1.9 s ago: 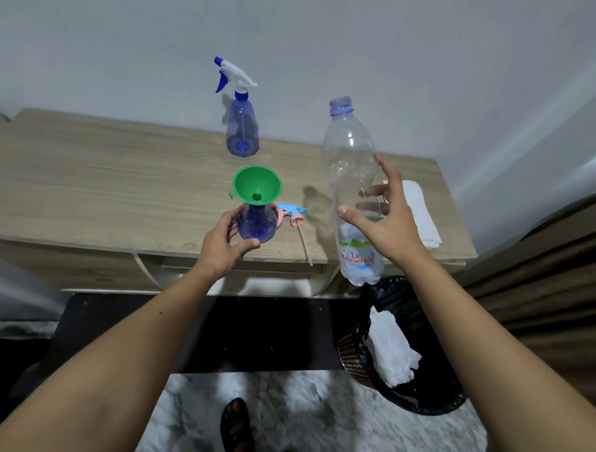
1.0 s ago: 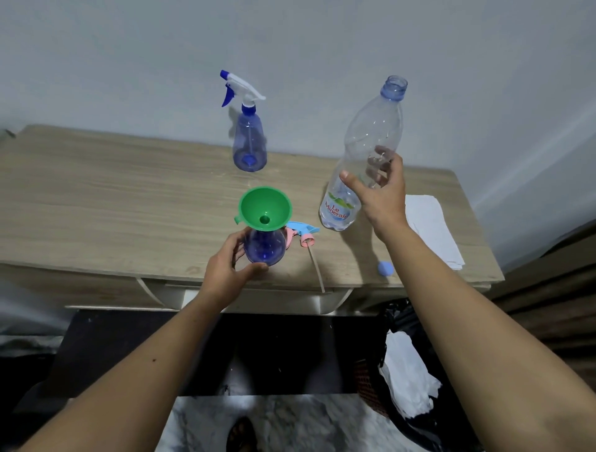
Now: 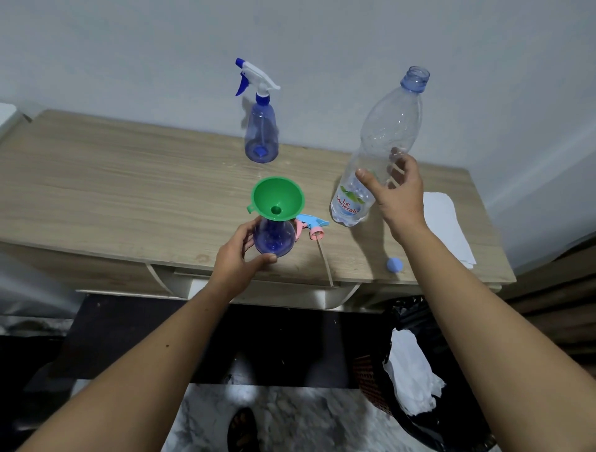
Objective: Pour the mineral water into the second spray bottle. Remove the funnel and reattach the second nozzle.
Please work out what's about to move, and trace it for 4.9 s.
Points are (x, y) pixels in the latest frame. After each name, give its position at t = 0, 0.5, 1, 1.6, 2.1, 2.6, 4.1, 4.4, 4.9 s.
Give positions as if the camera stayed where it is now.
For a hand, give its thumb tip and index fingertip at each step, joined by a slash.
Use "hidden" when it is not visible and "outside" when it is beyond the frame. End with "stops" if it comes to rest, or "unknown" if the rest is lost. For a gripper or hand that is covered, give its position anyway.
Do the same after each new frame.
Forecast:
green funnel: (277, 199) (277, 199) (277, 195) (295, 168) (290, 186) (263, 183) stops
blue and pink spray nozzle: (312, 224) (312, 224) (312, 224) (312, 224) (312, 224) (304, 222) (308, 132) (300, 120) (276, 193)
right hand: (359, 172)/(389, 153) (314, 220)/(316, 208) (296, 211)/(296, 207) (311, 181)/(313, 178) (310, 204)/(310, 202) (315, 209)/(316, 206) (306, 162)/(306, 145) (298, 153)/(298, 138) (277, 211)/(278, 194)

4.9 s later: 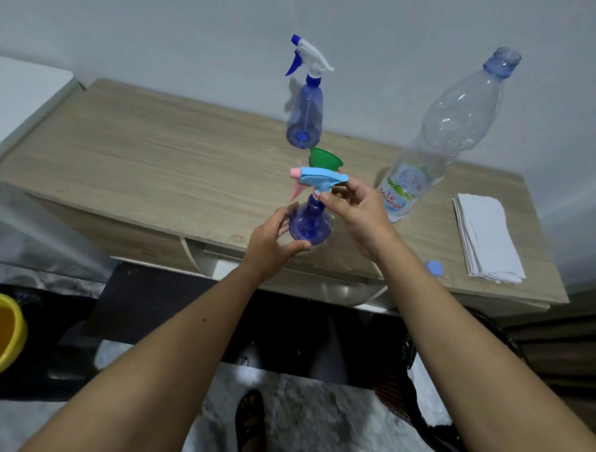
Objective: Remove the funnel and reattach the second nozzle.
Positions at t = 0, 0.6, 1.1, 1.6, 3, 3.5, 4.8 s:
right hand: (321, 197)/(323, 180) (320, 202)/(324, 191) (318, 208)/(321, 191) (314, 208)/(327, 190) (315, 210)/(325, 197) (316, 208)/(320, 195) (312, 209)/(327, 197)

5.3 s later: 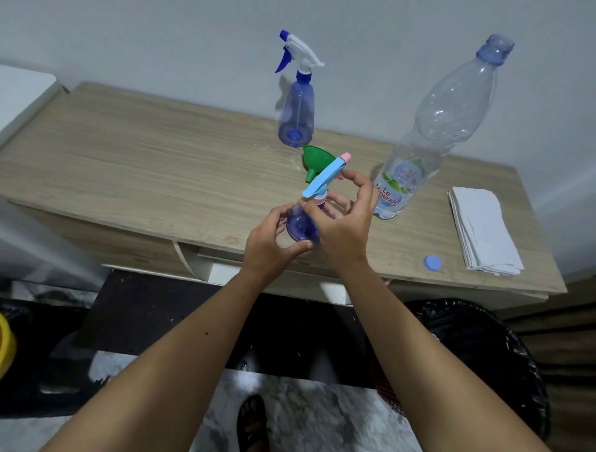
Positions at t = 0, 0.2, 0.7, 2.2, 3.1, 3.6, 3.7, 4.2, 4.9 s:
blue and pink spray nozzle: (325, 177) (324, 176) (305, 158) (280, 176) (286, 175) (278, 153) (280, 156) (274, 149) (247, 64)
small round purple spray bottle: (303, 224) (303, 223) (298, 235) (302, 247) (306, 247) (274, 204) (275, 201) (272, 204) (253, 128)
left hand: (314, 246)/(292, 209) (313, 245)/(292, 210) (266, 233)/(255, 206) (230, 209)/(216, 181) (230, 209)/(217, 183) (229, 209)/(218, 185) (230, 209)/(218, 184) (264, 226)/(252, 189) (261, 144)/(241, 114)
right hand: (304, 201)/(337, 178) (309, 201)/(335, 175) (297, 180)/(301, 165) (278, 181)/(276, 183) (280, 180)/(285, 186) (277, 170)/(274, 158) (280, 173)/(276, 159) (276, 175)/(283, 159) (250, 86)/(259, 72)

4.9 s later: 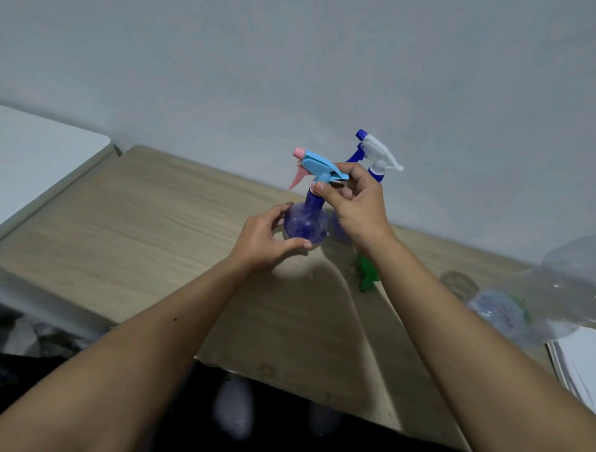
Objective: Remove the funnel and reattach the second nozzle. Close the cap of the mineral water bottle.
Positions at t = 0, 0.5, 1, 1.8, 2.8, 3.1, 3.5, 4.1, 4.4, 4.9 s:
clear mineral water bottle: (545, 298) (545, 298) (545, 298) (545, 298) (576, 291) (564, 283) (568, 287) (557, 287) (564, 289) (558, 291)
blue and pink spray nozzle: (318, 167) (303, 158) (296, 156) stops
small round purple spray bottle: (306, 222) (294, 206) stops
blue bottle cap: (537, 445) (537, 445) (537, 445) (537, 445) (537, 445) (542, 447) (544, 447) outside outside outside
left hand: (315, 246)/(295, 204) (302, 226)/(285, 187) (303, 223)/(288, 187) (294, 243)/(269, 203) outside/(541, 252) (593, 329)/(531, 263) outside/(536, 269) (583, 329)/(531, 271) (595, 335)/(532, 271) (592, 332)/(532, 270)
right hand: (315, 187)/(328, 171) (303, 173)/(312, 160) (297, 172)/(304, 164) (323, 216)/(331, 204) outside outside/(553, 434) (530, 444)/(541, 430) outside outside outside

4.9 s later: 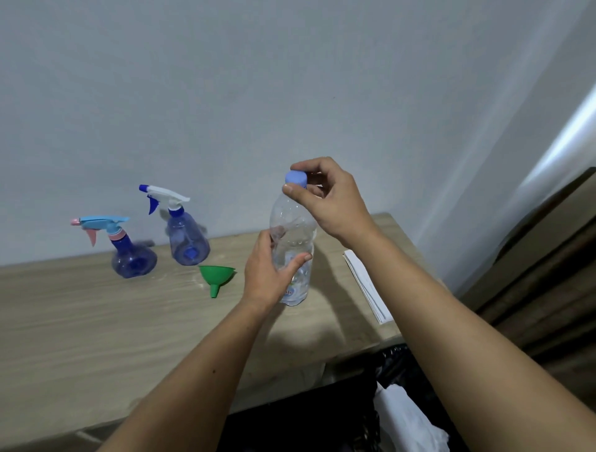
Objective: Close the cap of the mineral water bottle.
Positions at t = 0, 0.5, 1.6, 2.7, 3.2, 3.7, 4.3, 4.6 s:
clear mineral water bottle: (292, 238) (289, 237) (295, 242) (295, 234) (296, 233) (290, 227) (272, 179) (268, 176)
green funnel: (216, 278) (216, 278) (216, 278) (215, 275) (218, 272) (223, 261) (238, 242) (241, 240)
blue bottle cap: (296, 178) (289, 176) (301, 178) (300, 178) (301, 180) (289, 170) (271, 121) (266, 122)
left hand: (309, 253)/(282, 231) (308, 250)/(279, 228) (314, 253)/(283, 235) (231, 277)/(199, 263) (229, 271)/(201, 263) (236, 267)/(209, 247) (242, 255)/(229, 232) (245, 246)/(233, 232)
right hand: (287, 189)/(294, 172) (281, 177)/(279, 164) (286, 188)/(294, 179) (277, 269)/(309, 237) (272, 271)/(309, 242) (270, 261)/(301, 236) (256, 215)/(283, 190) (253, 209)/(278, 186)

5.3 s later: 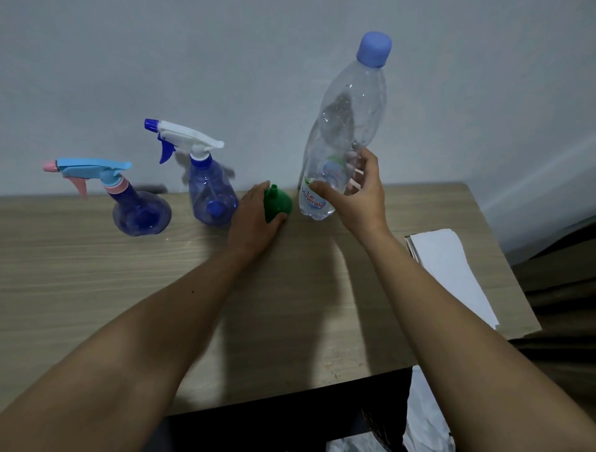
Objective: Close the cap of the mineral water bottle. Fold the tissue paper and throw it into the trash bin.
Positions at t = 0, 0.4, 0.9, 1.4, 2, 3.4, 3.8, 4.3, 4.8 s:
white tissue sheet: (453, 274) (453, 274) (453, 274) (453, 274) (456, 281) (470, 282) (392, 280) (248, 354) (189, 372)
left hand: (284, 216)/(266, 183) (281, 217)/(262, 184) (356, 256)/(354, 239) (441, 288)/(448, 276) (440, 293)/(446, 286) (411, 249)/(424, 246) (325, 258)/(339, 251) (153, 364)/(165, 356) (104, 351)/(103, 358)
right hand: (315, 187)/(353, 149) (318, 195)/(364, 156) (416, 266)/(432, 257) (459, 318)/(466, 315) (467, 320)/(470, 332) (516, 317)/(516, 316) (450, 292)/(445, 288) (302, 335)/(299, 337) (229, 328)/(230, 327)

